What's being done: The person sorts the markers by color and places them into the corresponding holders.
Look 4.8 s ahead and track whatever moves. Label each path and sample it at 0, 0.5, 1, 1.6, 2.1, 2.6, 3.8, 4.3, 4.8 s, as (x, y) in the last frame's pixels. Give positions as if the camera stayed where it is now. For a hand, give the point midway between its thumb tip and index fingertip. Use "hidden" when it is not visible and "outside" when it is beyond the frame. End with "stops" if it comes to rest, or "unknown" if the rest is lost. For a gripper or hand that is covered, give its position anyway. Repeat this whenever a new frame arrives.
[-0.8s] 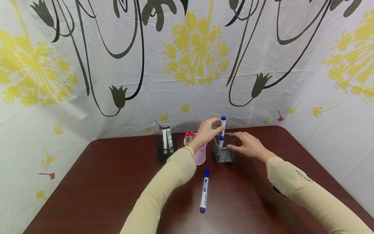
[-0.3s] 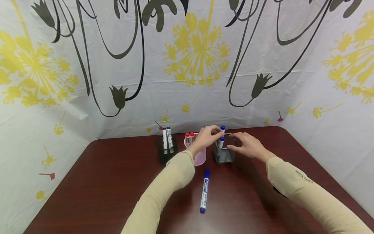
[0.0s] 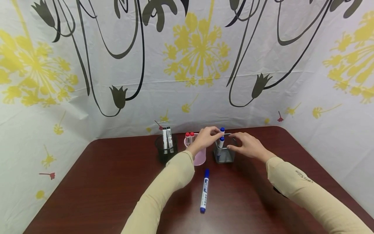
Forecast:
white marker with blue cap: (205, 191) (205, 191) (205, 191) (205, 191) (205, 191) (205, 191) (205, 189) (210, 199) (216, 188)
left hand: (226, 133) (226, 133) (222, 134) (216, 169) (204, 192) (205, 201) (211, 206) (216, 199) (223, 189)

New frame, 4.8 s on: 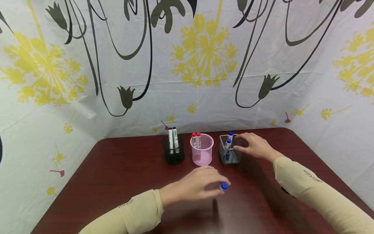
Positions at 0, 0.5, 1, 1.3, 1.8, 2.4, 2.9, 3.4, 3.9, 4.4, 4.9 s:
white marker with blue cap: (223, 188) (228, 175) (230, 154) (228, 140) (226, 122) (227, 115) (231, 119) (230, 130) (228, 136) (228, 140) (233, 145)
left hand: (230, 189) (238, 171) (238, 147) (237, 132) (234, 112) (235, 103) (239, 107) (238, 119) (235, 131) (234, 135) (234, 132)

